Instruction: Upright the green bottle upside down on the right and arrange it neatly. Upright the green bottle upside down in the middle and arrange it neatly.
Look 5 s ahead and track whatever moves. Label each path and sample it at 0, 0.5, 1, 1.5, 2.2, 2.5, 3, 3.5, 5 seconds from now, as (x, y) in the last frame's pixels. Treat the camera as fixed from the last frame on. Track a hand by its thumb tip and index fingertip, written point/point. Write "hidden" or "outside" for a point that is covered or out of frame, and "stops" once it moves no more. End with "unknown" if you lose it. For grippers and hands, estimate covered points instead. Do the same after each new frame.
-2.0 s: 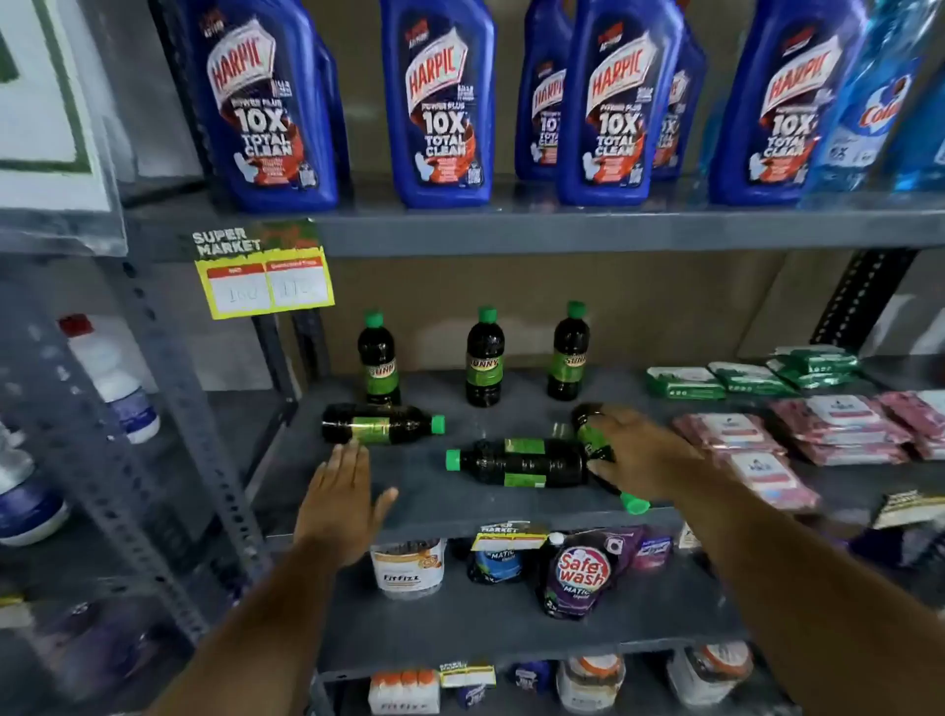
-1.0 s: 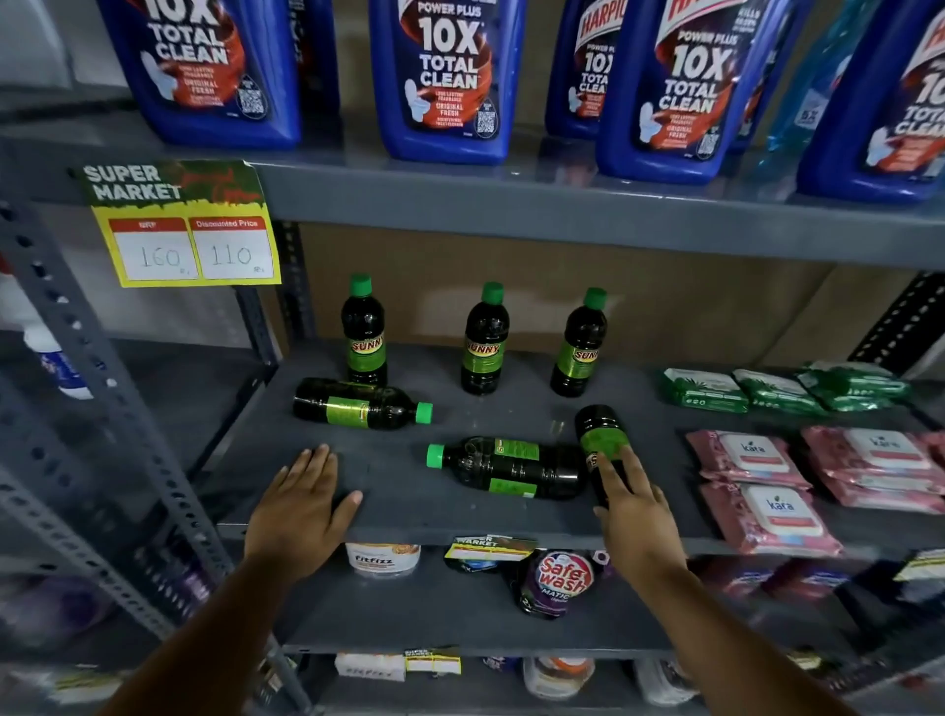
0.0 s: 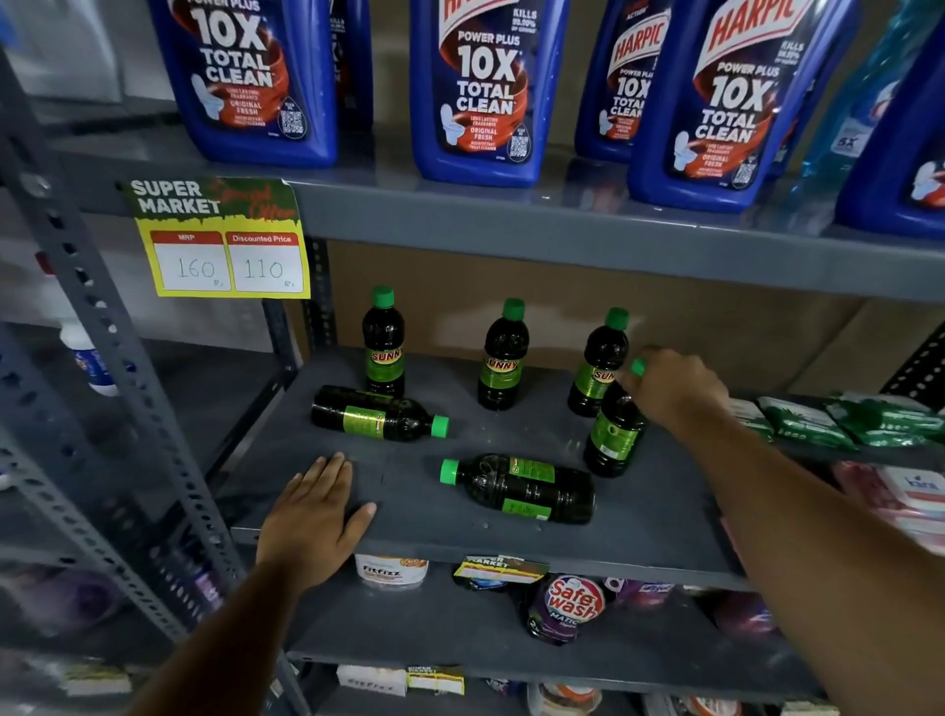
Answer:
dark bottle with green cap and label: (521, 487) (521, 487) (521, 487) (521, 487) (504, 482) (494, 432) (515, 420) (508, 411) (488, 402)
left hand: (369, 502)/(341, 458) (367, 501)/(341, 459) (369, 501)/(341, 459) (367, 500)/(341, 460) (368, 502)/(342, 457) (368, 501)/(343, 456) (366, 501)/(343, 457) (345, 491)/(322, 448) (332, 485)/(326, 442)
right hand: (621, 373)/(640, 370) (619, 357)/(639, 360) (597, 391)/(657, 378) (603, 401)/(635, 391) (504, 522)/(505, 439) (482, 463)/(512, 406) (491, 440)/(535, 403) (481, 449)/(532, 407) (419, 448)/(429, 411)

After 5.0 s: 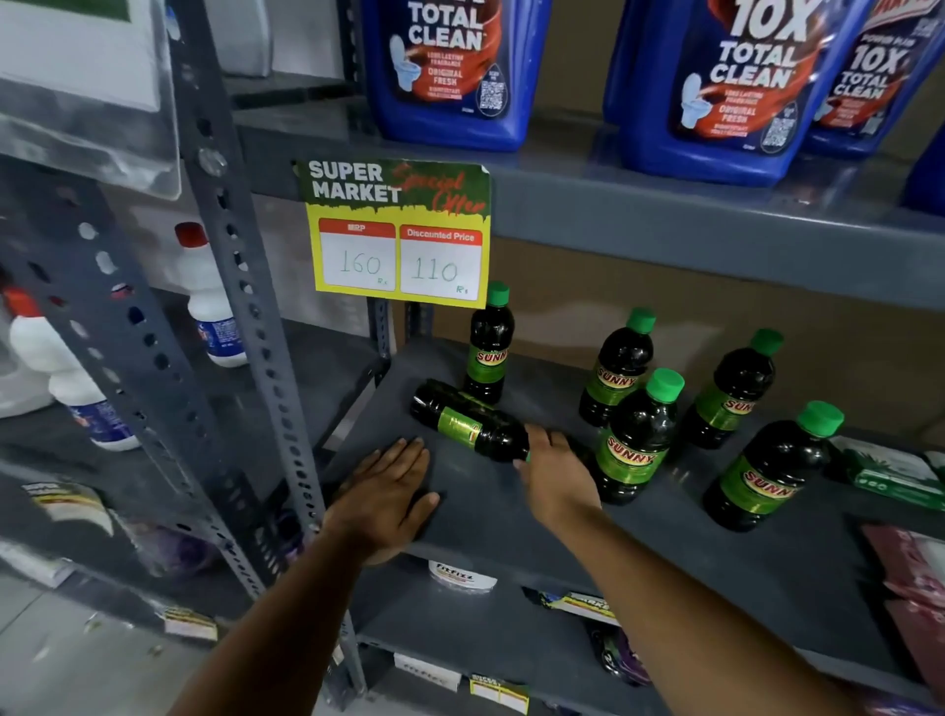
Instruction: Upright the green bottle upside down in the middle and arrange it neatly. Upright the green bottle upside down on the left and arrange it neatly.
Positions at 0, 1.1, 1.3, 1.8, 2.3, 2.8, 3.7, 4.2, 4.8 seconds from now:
dark bottle with green cap and label: (635, 440) (635, 440) (635, 440) (635, 440) (635, 440) (635, 440) (633, 435) (627, 481) (618, 497)
dark bottle with green cap and label: (474, 424) (465, 399) (468, 397) (470, 399) (469, 425) (458, 470) stops
right hand: (520, 461)/(531, 421) (446, 379)/(470, 341) (457, 380)/(465, 356) (459, 423)/(478, 385) (459, 451)/(479, 406) (451, 505)/(469, 455) (592, 474)/(642, 442) (583, 533)/(624, 495) (696, 509)/(790, 511)

